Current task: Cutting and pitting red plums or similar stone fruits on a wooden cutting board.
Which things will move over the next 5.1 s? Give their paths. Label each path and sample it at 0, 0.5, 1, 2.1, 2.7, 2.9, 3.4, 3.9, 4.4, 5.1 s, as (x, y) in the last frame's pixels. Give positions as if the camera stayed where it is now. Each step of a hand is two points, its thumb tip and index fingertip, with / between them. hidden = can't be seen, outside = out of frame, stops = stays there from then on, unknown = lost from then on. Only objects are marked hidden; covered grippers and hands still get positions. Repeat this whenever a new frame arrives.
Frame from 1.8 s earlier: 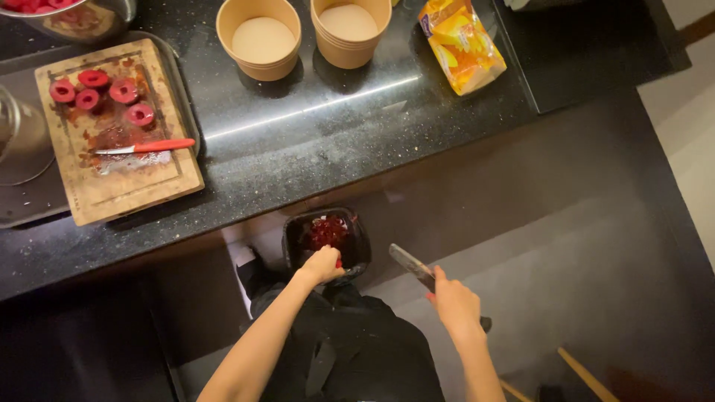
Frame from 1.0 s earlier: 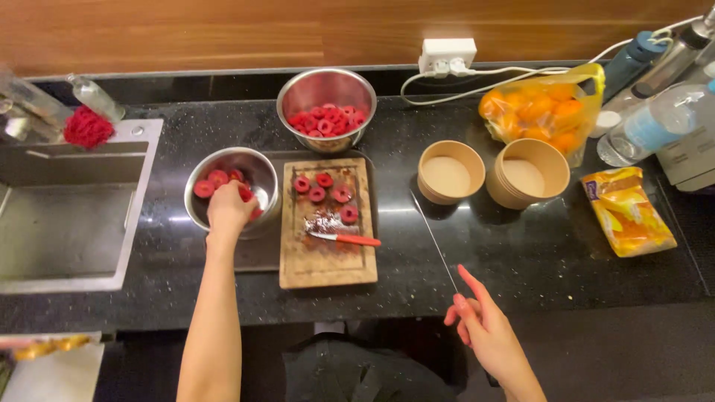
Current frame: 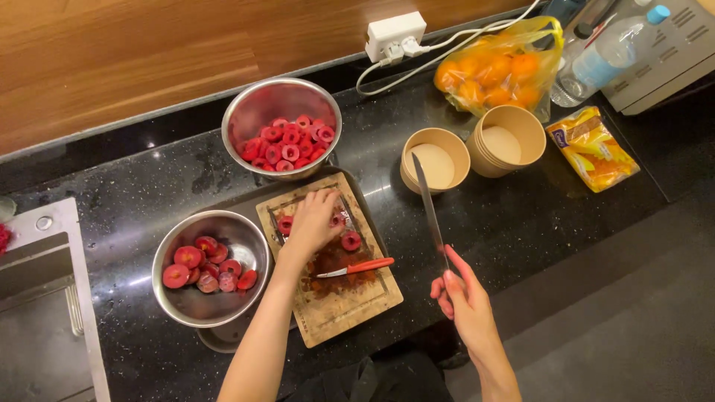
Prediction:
large black-handled knife: (432, 221) (480, 237) (560, 275) (513, 332) outside outside outside outside outside outside
red plum half: (317, 217) (317, 217) (317, 217) (543, 321) (655, 401) outside outside outside outside outside
left hand: (342, 218)/(340, 194) (362, 238)/(367, 229) (451, 336)/(452, 330) (534, 343)/(517, 299) outside/(608, 368) outside/(628, 394) outside outside outside outside
right hand: (448, 276)/(447, 250) (488, 294)/(484, 269) (555, 325)/(555, 300) (596, 401)/(587, 334) outside outside outside outside outside outside

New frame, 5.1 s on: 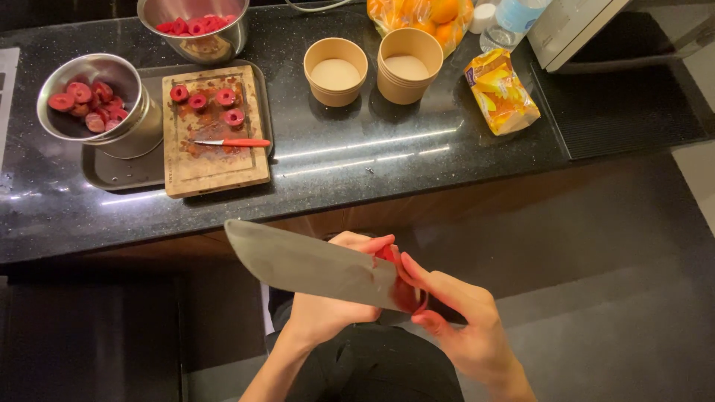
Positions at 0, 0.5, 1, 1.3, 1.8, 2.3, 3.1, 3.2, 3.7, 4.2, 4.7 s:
large black-handled knife: (326, 269) (328, 275) (320, 280) (326, 285) (314, 284) (318, 283) (319, 288) (319, 280) (327, 265) (322, 254) (320, 273)
left hand: (378, 306)/(386, 240) (380, 311)/(394, 250) (383, 313)/(389, 242) (376, 317)/(388, 252) (381, 291)/(390, 245) (375, 313)/(385, 252) (376, 275)/(391, 245) (374, 273)/(389, 244) (379, 299)/(386, 241) (377, 294)/(385, 246) (375, 267)/(387, 239)

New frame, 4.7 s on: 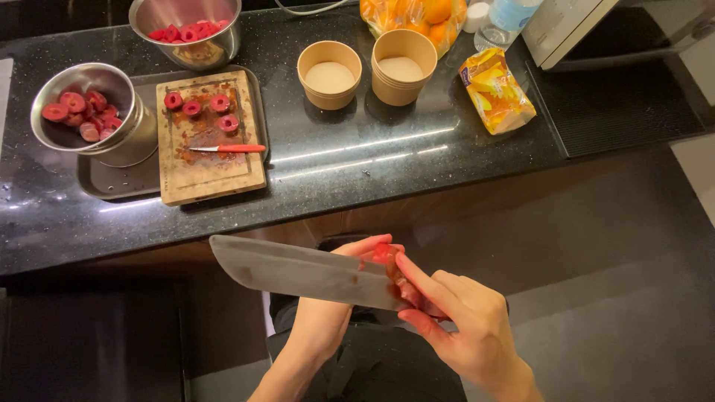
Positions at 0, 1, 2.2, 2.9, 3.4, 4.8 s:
large black-handled knife: (316, 275) (321, 260) (313, 275) (319, 255) (325, 242) (343, 178)
red plum half: (384, 256) (384, 252) (385, 254) (385, 252) (384, 259) (299, 190)
left hand: (372, 267)/(383, 239) (379, 290)/(379, 238) (381, 277)/(379, 233) (383, 285)/(381, 239) (379, 292)/(375, 254) (282, 184)/(305, 177)
right hand: (400, 310)/(402, 256) (403, 308)/(406, 252) (405, 311)/(406, 263) (405, 308)/(409, 252) (407, 311)/(404, 260) (340, 236)/(361, 207)

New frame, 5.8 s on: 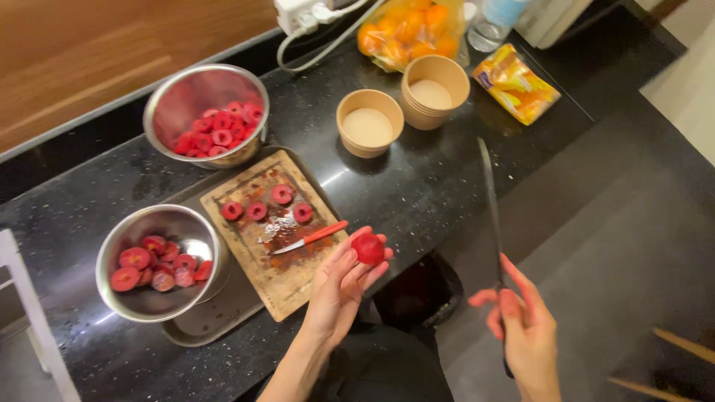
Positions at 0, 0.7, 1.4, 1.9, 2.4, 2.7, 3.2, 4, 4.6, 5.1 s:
large black-handled knife: (495, 229) (478, 200) (413, 179) (298, 220) (305, 241) (310, 250) (312, 264) (321, 258) (307, 271) (324, 267)
red plum half: (368, 248) (219, 119) hidden hidden hidden hidden hidden hidden hidden hidden
red plum half: (303, 212) (303, 212) (303, 212) (352, 220) (361, 239) (363, 247) (367, 260) (374, 253) (373, 247) (374, 257)
left hand: (355, 252)/(369, 229) (236, 115)/(223, 110) (306, 221)/(310, 193) (357, 246)/(350, 209) (362, 271)/(350, 228) (363, 283)/(354, 238) (360, 298)/(358, 248) (366, 294)/(367, 246) (376, 286)/(361, 237) (365, 295)/(362, 245)
right hand: (503, 291)/(504, 259) (470, 246)/(488, 232) (407, 231)/(409, 214) (366, 272)/(369, 225) (379, 294)/(380, 245) (385, 300)/(384, 246) (397, 308)/(386, 260) (407, 311)/(396, 253) (393, 312)/(398, 246) (406, 314)/(395, 253)

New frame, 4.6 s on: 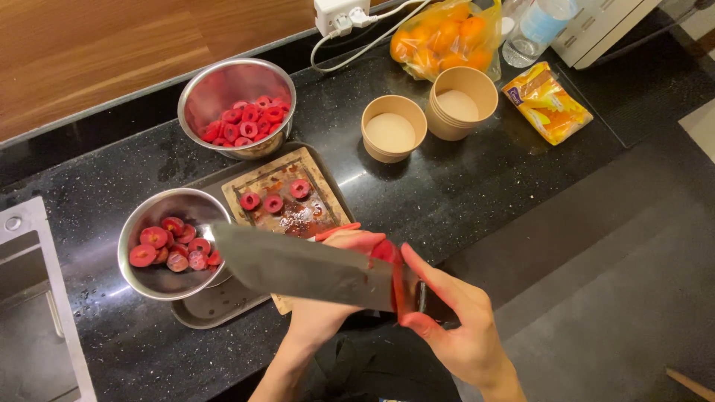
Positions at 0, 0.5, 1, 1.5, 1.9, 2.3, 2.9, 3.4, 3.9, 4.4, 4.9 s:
large black-handled knife: (317, 271) (334, 268) (325, 249) (326, 258) (333, 253) (315, 277) (328, 252) (307, 278) (313, 255) (308, 279) (312, 263)
left hand: (383, 291)/(372, 242) (372, 300)/(372, 249) (384, 294)/(379, 233) (376, 295)/(377, 245) (376, 295)/(380, 240) (379, 295)/(377, 243) (376, 294)/(376, 257) (380, 288)/(370, 241) (378, 297)/(367, 247) (370, 275)/(375, 240) (375, 298)/(377, 249)
right hand: (399, 319)/(409, 254) (411, 322)/(404, 261) (403, 307)/(409, 255) (408, 317)/(404, 261) (417, 310)/(410, 259) (406, 320)/(405, 254) (410, 311)/(408, 258) (394, 319)/(397, 257) stops

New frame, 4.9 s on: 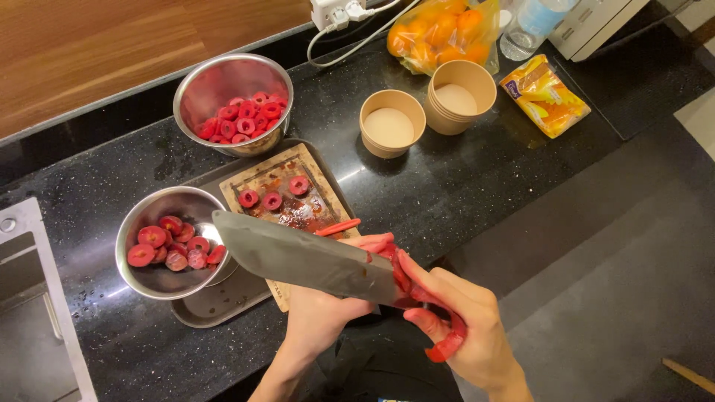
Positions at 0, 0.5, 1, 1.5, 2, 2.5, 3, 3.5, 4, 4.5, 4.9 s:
large black-handled knife: (315, 261) (316, 270) (325, 242) (322, 266) (331, 244) (345, 224) (410, 225) (552, 230) (509, 295) (455, 301) (503, 296)
red plum half: (385, 251) (386, 254) (393, 251) (394, 249) (397, 245) (402, 245) (480, 275) (553, 304) (462, 319) (394, 336) (283, 314)
left hand: (379, 297)/(381, 247) (381, 280)/(384, 243) (383, 291)/(375, 242) (384, 277)/(387, 235) (394, 279)/(374, 221) (394, 280)/(392, 247) (434, 279)/(439, 250) (546, 315)/(545, 280) (461, 332)/(447, 302) (392, 350)/(380, 324) (272, 322)/(284, 297)
right hand: (402, 314)/(405, 254) (401, 316)/(409, 250) (407, 311)/(412, 253) (410, 309)/(412, 256) (409, 304)/(416, 250) (410, 301)/(421, 247) (462, 305)/(469, 254) (587, 322)/(577, 282) (529, 310)/(513, 311) (463, 308)/(472, 305) (541, 329)/(541, 286)

